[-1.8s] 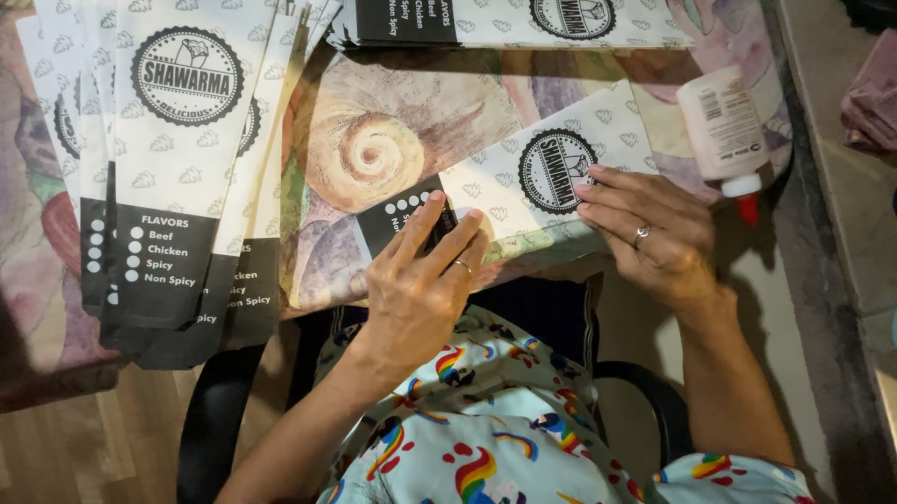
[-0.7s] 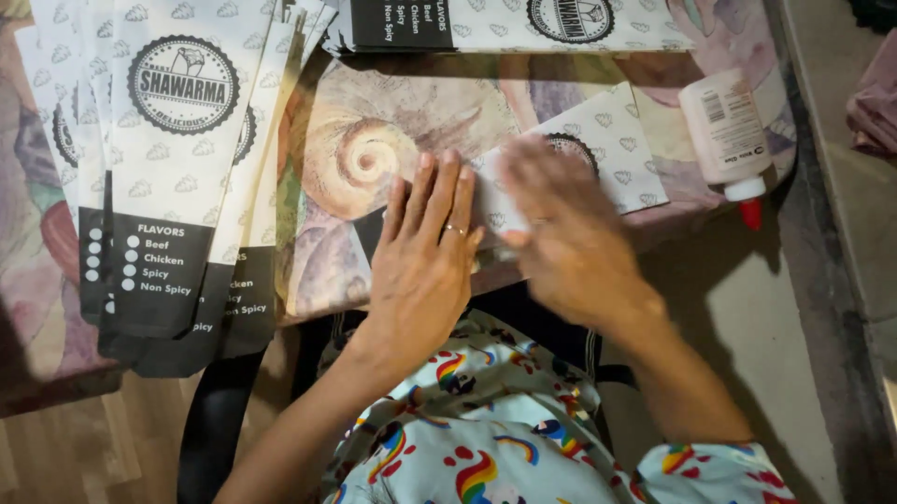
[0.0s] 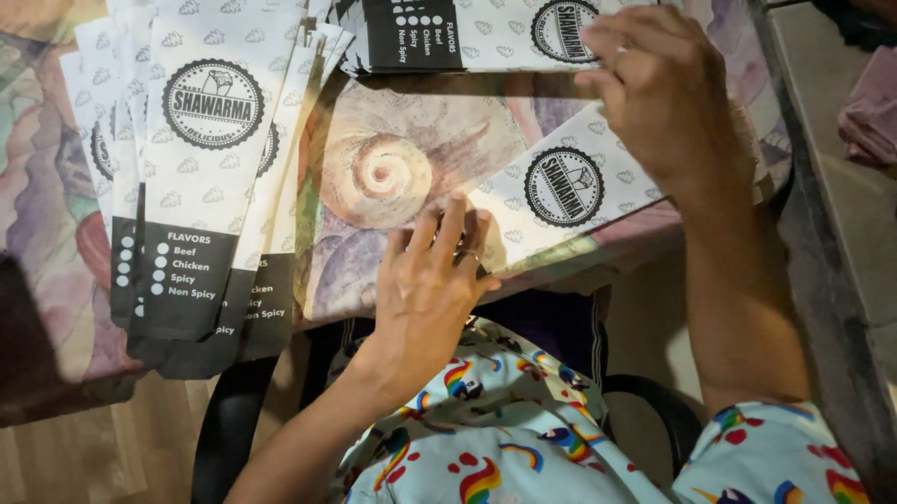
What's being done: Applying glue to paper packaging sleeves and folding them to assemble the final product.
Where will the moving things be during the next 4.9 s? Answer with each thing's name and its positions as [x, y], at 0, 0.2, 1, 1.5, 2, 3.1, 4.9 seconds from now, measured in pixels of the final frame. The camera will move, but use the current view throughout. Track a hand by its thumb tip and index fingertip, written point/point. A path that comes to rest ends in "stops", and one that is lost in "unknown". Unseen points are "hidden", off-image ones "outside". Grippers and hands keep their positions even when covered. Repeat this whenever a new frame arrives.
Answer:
white glue bottle with red tip: [746, 147] [746, 147] [746, 147] [746, 147] [722, 151] [739, 194] [717, 131]
shawarma paper sleeve: [526, 199] [524, 211] [199, 177] stops
shawarma paper sleeve: [516, 34] [517, 30] [523, 178] [503, 204] [506, 202] [515, 194] [502, 201]
left hand: [500, 283]/[478, 215] [464, 268]/[469, 245] [195, 228]/[166, 206] [489, 252]/[483, 240] [467, 250]/[481, 237] [447, 176]/[445, 190] [476, 253]/[485, 249]
right hand: [586, 76]/[586, 36] [592, 54]/[581, 51] [612, 188]/[586, 187] [584, 226]/[584, 200] [719, 153]/[737, 133] [727, 203]/[806, 165] [729, 116]/[758, 95]

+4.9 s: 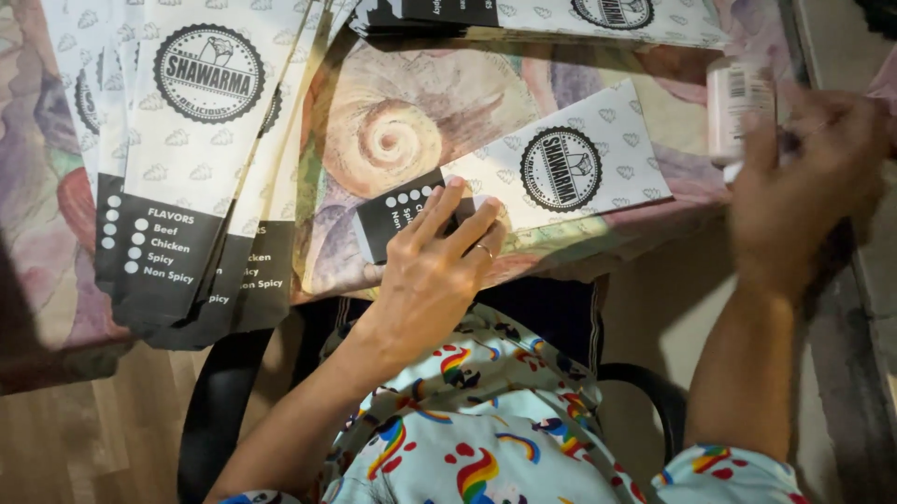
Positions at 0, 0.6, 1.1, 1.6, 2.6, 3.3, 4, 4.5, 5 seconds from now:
white glue bottle with red tip: [740, 115] [756, 118] [756, 118] [756, 118] [756, 118] [800, 115] [823, 172] [816, 184] [713, 195]
shawarma paper sleeve: [516, 179] [513, 179] [510, 177] [142, 81] [209, 146] stops
shawarma paper sleeve: [554, 14] [554, 14] [554, 14] outside [534, 168] [534, 166] [545, 164] [545, 161] [536, 162]
left hand: [485, 233]/[495, 229] [385, 280]/[377, 268] [485, 214]/[430, 167] [37, 209]/[32, 132] [473, 222]/[485, 201] [514, 224]/[513, 176] [450, 180]/[490, 168] [501, 131]/[485, 142] [492, 128]/[450, 151]
right hand: [752, 102]/[783, 80] [629, 229]/[643, 171] [596, 63]/[594, 11] [653, 27]/[611, 5] [744, 147]/[746, 155] [779, 145]/[815, 116] [834, 183]/outside [798, 184]/[876, 157] [693, 214]/[792, 172]

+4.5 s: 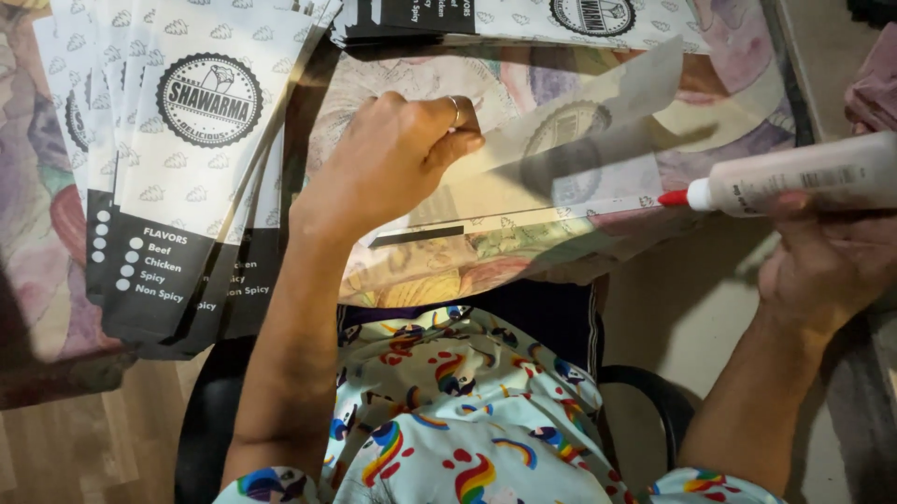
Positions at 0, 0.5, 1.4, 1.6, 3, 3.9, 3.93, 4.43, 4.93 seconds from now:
white glue bottle with red tip: [792, 179] [691, 193] [532, 198] [759, 124] [731, 124] stops
shawarma paper sleeve: [519, 165] [512, 165] [515, 145] [514, 173] [505, 203] [192, 173] stops
shawarma paper sleeve: [533, 17] [533, 17] [533, 17] [533, 17] [533, 17] [545, 29] [540, 24] [514, 188] [515, 183]
left hand: [477, 137]/[463, 148] [468, 134]/[428, 158] [456, 157]/[457, 159] [451, 197]/[488, 199] [510, 258]/[485, 174] [250, 157]/[195, 127] [271, 154]/[224, 128] [478, 245]/[477, 221] [474, 234]/[479, 216]
right hand: [781, 179]/[858, 149] [678, 213]/[775, 167] [544, 220]/[579, 179] [781, 119]/[806, 103] [653, 206]/[640, 208] [612, 35]/[593, 25] [603, 35]/[589, 21] [545, 232]/[540, 197] [717, 121]/[762, 79]

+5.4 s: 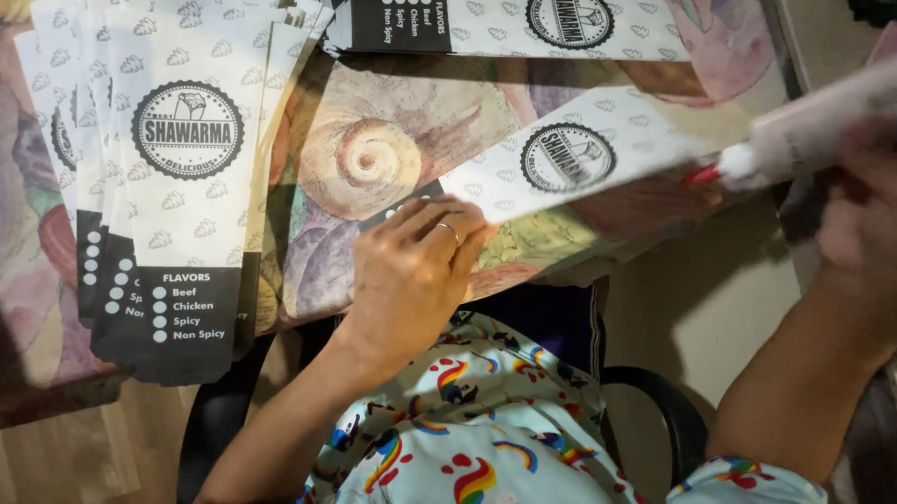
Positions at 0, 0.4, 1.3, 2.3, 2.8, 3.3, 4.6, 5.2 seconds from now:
white glue bottle with red tip: [820, 129] [797, 146] [749, 181] [448, 245] [744, 130] stops
shawarma paper sleeve: [519, 175] [518, 186] [506, 182] [494, 168] [513, 185] [516, 185] [238, 169] [167, 188]
shawarma paper sleeve: [512, 25] [512, 25] [512, 25] [512, 25] [512, 25] [512, 25] [512, 25] [519, 47]
left hand: [491, 224]/[481, 226] [452, 199]/[458, 203] [443, 173]/[440, 187] [431, 171]/[433, 182] [468, 252]/[489, 235] [424, 286]/[449, 246] [39, 317]/[129, 267] [208, 223]/[166, 217]

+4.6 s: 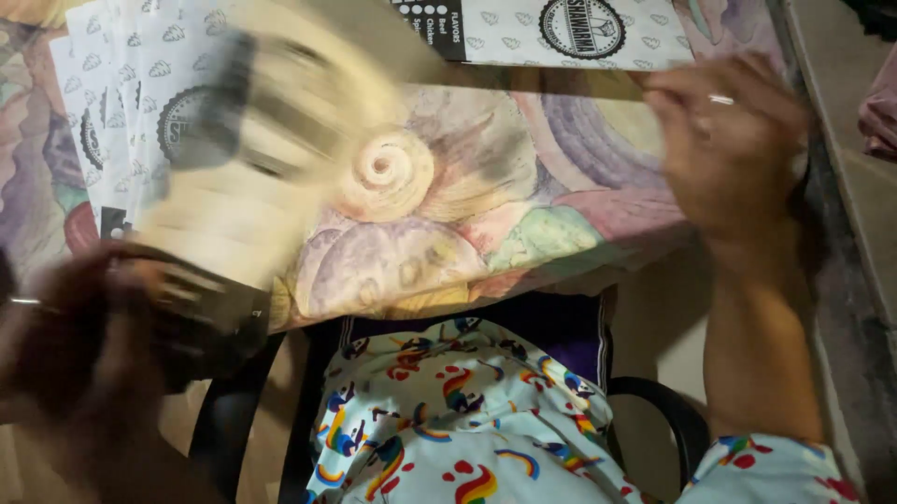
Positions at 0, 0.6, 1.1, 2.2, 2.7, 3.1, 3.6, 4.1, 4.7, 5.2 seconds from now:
white glue bottle with red tip: [747, 139] [747, 139] [747, 139] [744, 173] [759, 169] [641, 200] [463, 252] [721, 146] [740, 149] [740, 149]
shawarma paper sleeve: [252, 168] [185, 184] stops
shawarma paper sleeve: [526, 31] [528, 55] [504, 205] [507, 193] [500, 190] [495, 187] [492, 180] [507, 201] stops
left hand: [58, 306]/[145, 261] [224, 218]/[184, 211] [485, 267]/[470, 231] [437, 184]/[433, 196] [428, 173]/[412, 201] [427, 170]/[410, 198] [419, 183]/[423, 191] [476, 228]/[458, 222] [478, 279]/[484, 224] [462, 298]/[411, 224]
right hand: [659, 81]/[649, 88] [618, 57]/[602, 66] [642, 193]/[638, 176] [744, 178]/[826, 151] [757, 180]/[823, 156] [650, 216]/[718, 181] [468, 276]/[500, 227] [736, 130]/[783, 117] [520, 294]/[526, 226] [513, 289]/[554, 194]

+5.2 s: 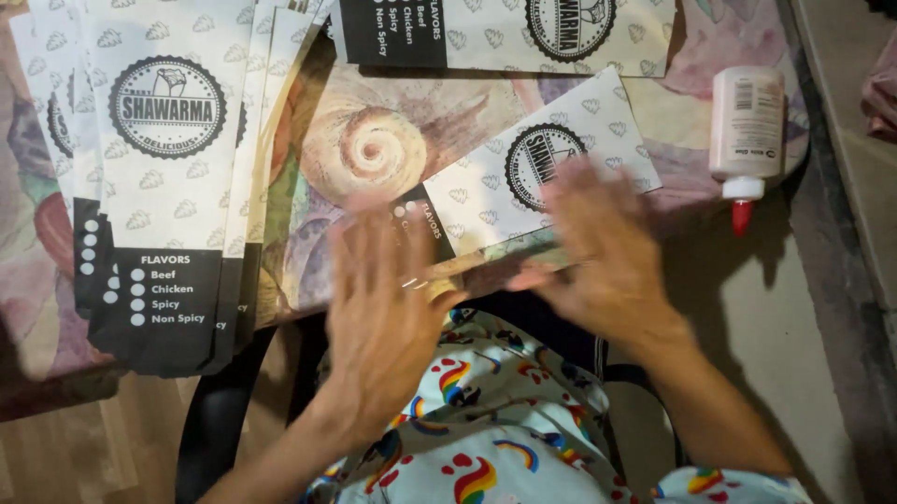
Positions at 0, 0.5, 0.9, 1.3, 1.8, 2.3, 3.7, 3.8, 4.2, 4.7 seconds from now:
white glue bottle with red tip: [747, 133] [747, 133] [747, 133] [747, 133] [747, 133] [757, 131] [687, 196] [638, 203] [486, 228] [606, 168]
shawarma paper sleeve: [502, 189] [503, 234] [258, 177] [186, 169] [255, 118] stops
shawarma paper sleeve: [507, 31] [507, 31] [507, 31] [504, 26] [504, 191] [508, 186] [495, 167] [492, 167] [491, 157] [496, 158]
left hand: [459, 291]/[406, 216] [434, 298]/[439, 259] [105, 289]/[116, 275] [72, 261]/[40, 214] [477, 254]/[462, 196] [433, 233]/[456, 213] [419, 136]/[379, 174] [420, 135]/[377, 173] [408, 137]/[370, 168] [422, 175]/[428, 183]
right hand: [512, 282]/[554, 183] [489, 281]/[468, 252] [648, 86]/[649, 90] [621, 70]/[583, 37] [616, 215]/[607, 184] [749, 142]/[781, 110] [673, 212]/[749, 184] [630, 217]/[697, 183] [477, 252]/[524, 208] [610, 188]/[662, 156]

